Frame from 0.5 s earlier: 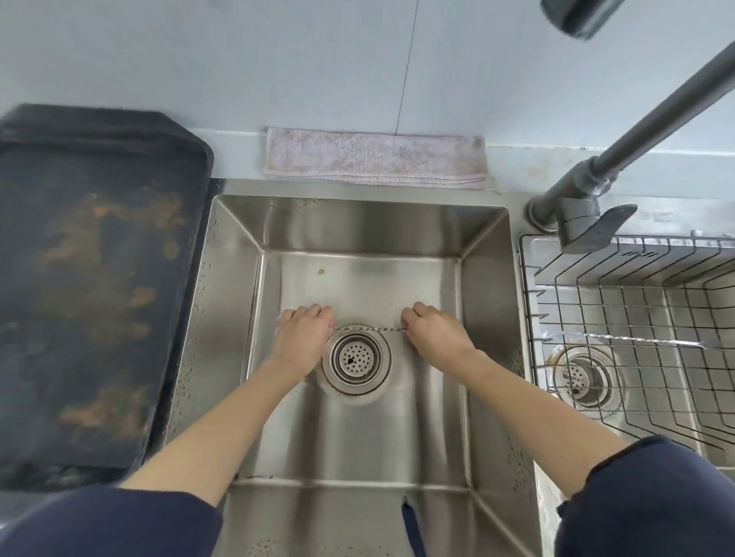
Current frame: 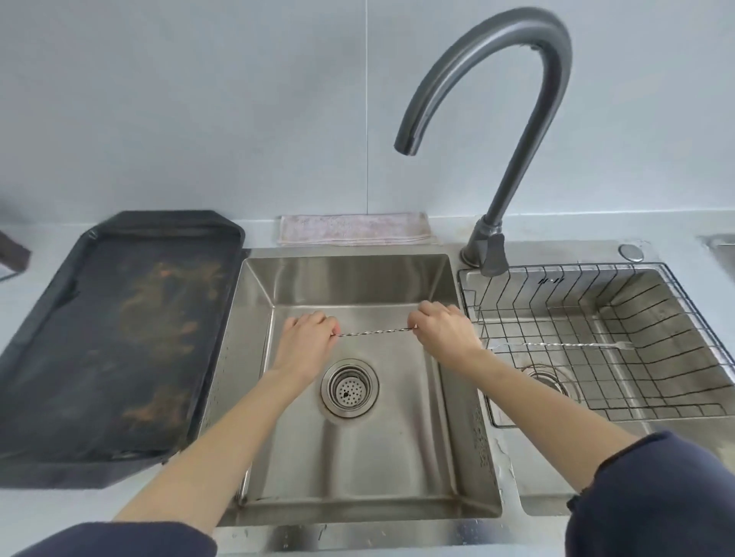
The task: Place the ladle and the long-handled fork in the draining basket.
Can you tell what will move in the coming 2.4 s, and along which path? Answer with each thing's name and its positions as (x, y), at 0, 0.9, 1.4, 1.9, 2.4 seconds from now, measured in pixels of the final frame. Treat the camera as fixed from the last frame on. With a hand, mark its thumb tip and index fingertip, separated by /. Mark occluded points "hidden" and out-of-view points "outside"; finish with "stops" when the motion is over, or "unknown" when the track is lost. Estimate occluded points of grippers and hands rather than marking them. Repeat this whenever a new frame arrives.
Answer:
long metal fork with twisted handle: (374, 332) (581, 350) (573, 379) (568, 375) (567, 374)
left hand: (336, 327)/(338, 325) (543, 340)/(534, 343) (532, 366)/(529, 370) (518, 367)/(520, 371) (526, 362)/(518, 362)
right hand: (425, 328)/(416, 324) (637, 343)/(626, 340) (620, 372)/(611, 377) (613, 367)/(607, 371) (610, 364)/(598, 358)

